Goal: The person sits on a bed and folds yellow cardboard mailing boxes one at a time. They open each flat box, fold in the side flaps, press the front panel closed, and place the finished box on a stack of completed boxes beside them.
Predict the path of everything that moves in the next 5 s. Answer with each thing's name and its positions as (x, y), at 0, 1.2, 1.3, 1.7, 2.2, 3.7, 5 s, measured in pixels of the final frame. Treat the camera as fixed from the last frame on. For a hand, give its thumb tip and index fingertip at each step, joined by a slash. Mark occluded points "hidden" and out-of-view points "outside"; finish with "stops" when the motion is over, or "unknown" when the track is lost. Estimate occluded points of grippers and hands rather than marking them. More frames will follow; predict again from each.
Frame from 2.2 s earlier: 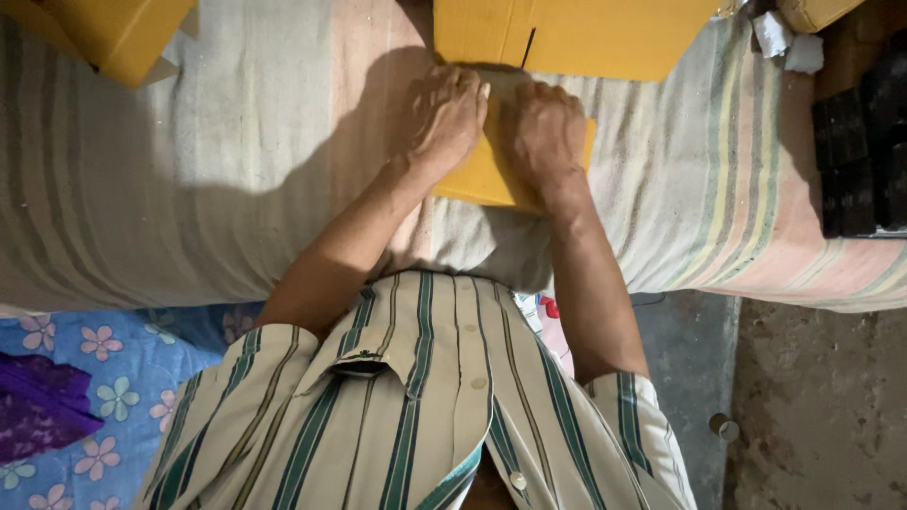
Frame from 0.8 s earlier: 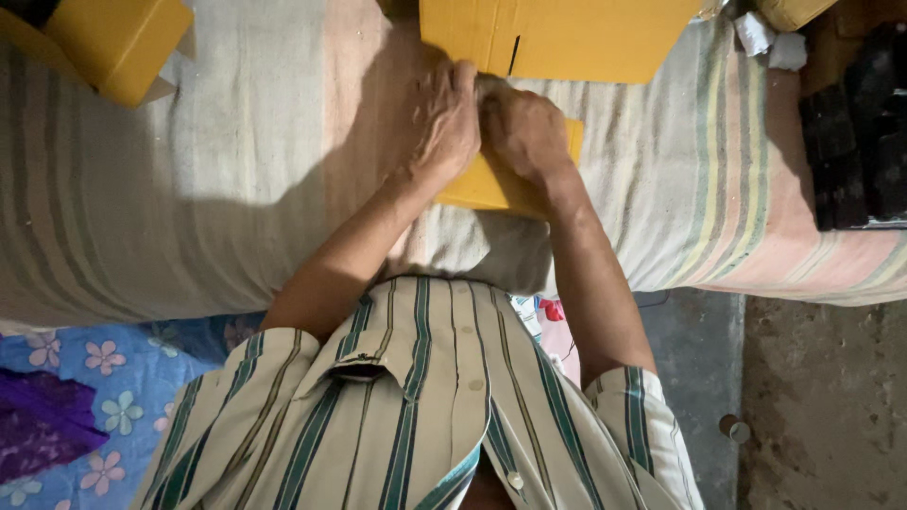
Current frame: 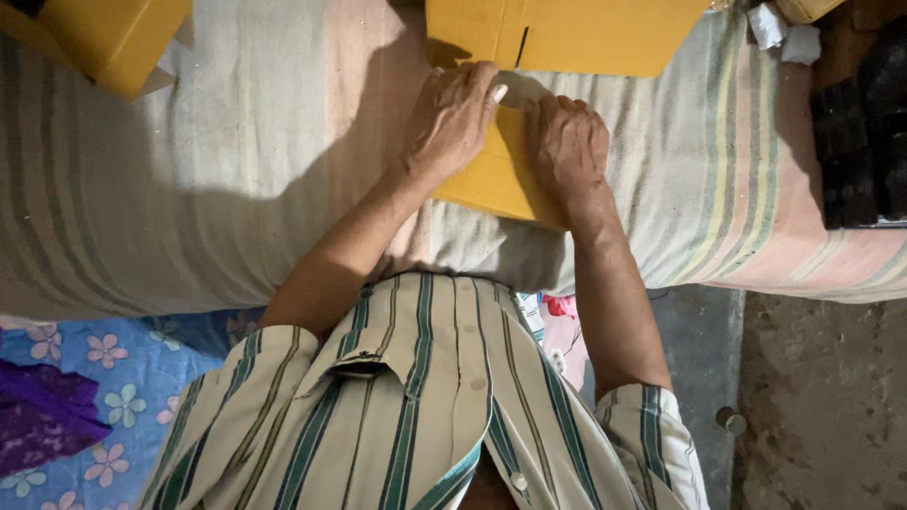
yellow cardboard box: (503, 160) (503, 155) (501, 155) (515, 144) (513, 149) (516, 139) (519, 150)
left hand: (488, 92)/(488, 75) (456, 217)/(471, 132) (447, 215)/(456, 130) (493, 214)/(502, 132) (463, 183)/(483, 122) (478, 187)/(466, 116) (469, 128)/(432, 82)
right hand: (530, 109)/(539, 114) (486, 212)/(531, 132) (500, 220)/(544, 138) (497, 207)/(538, 107) (489, 189)/(509, 128) (518, 183)/(555, 125) (587, 134)/(617, 96)

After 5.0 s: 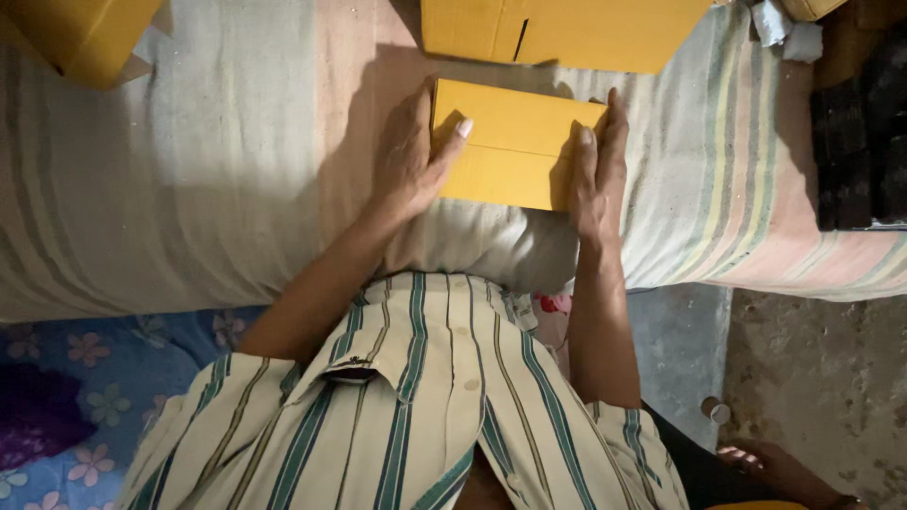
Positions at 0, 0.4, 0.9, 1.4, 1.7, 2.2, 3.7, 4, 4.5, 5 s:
yellow cardboard box: (516, 146) (520, 159) (401, 71) hidden hidden hidden hidden hidden hidden hidden
yellow cardboard box: (561, 28) (561, 28) (561, 28) (561, 28) (561, 28) (561, 28) (546, 80) (556, 87) (567, 98) (542, 103)
left hand: (464, 123)/(427, 73) (465, 150)/(429, 80) outside outside (436, 104)/(451, 120) (452, 72)/outside (435, 173)/(400, 30) (374, 97)/(401, 16) (391, 40)/outside (433, 38)/outside
right hand: (586, 131)/(616, 93) (614, 141)/(609, 101) (593, 153)/(573, 125) (565, 156)/(552, 129) (563, 156)/(556, 128) (625, 79)/(681, 42) (626, 135)/(584, 96) (635, 181)/(612, 115) (662, 125)/(642, 60) (621, 101)/(630, 46)

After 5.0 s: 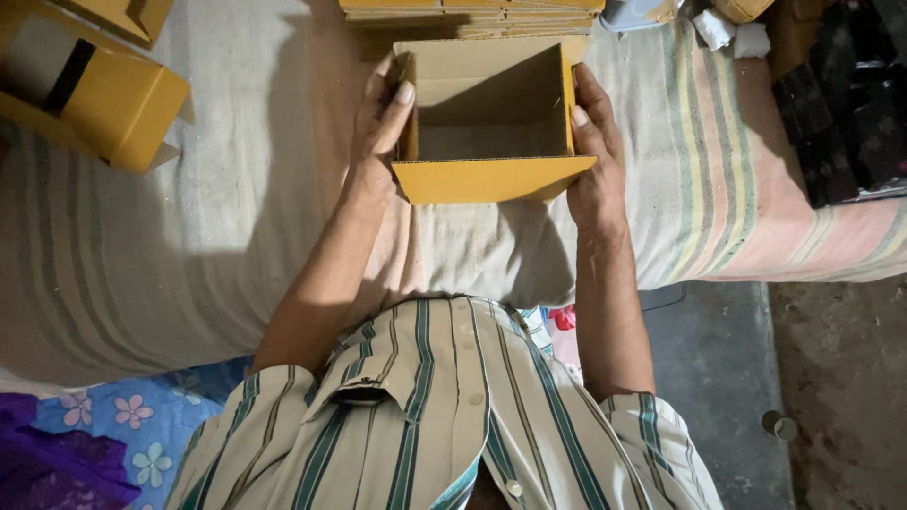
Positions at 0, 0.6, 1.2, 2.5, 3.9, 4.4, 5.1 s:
left hand: (405, 91)/(403, 46) (436, 107)/(417, 47) (429, 121)/(441, 96) (430, 105)/(427, 62) (544, 99)/(531, 87) (471, 85)/(450, 72) (457, 101)/(451, 90)
right hand: (580, 117)/(583, 70) (558, 132)/(580, 58) (586, 108)/(579, 93) (554, 118)/(581, 72) (555, 115)/(580, 70) (556, 124)/(579, 74) (478, 100)/(481, 71)

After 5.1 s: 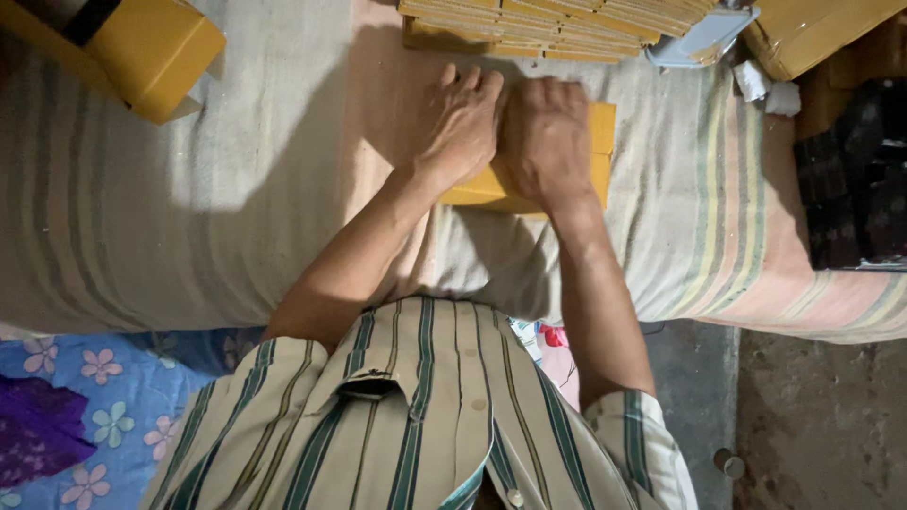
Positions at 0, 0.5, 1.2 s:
right hand: (515, 108)/(523, 80) (567, 108)/(575, 116) (524, 99)/(539, 97)

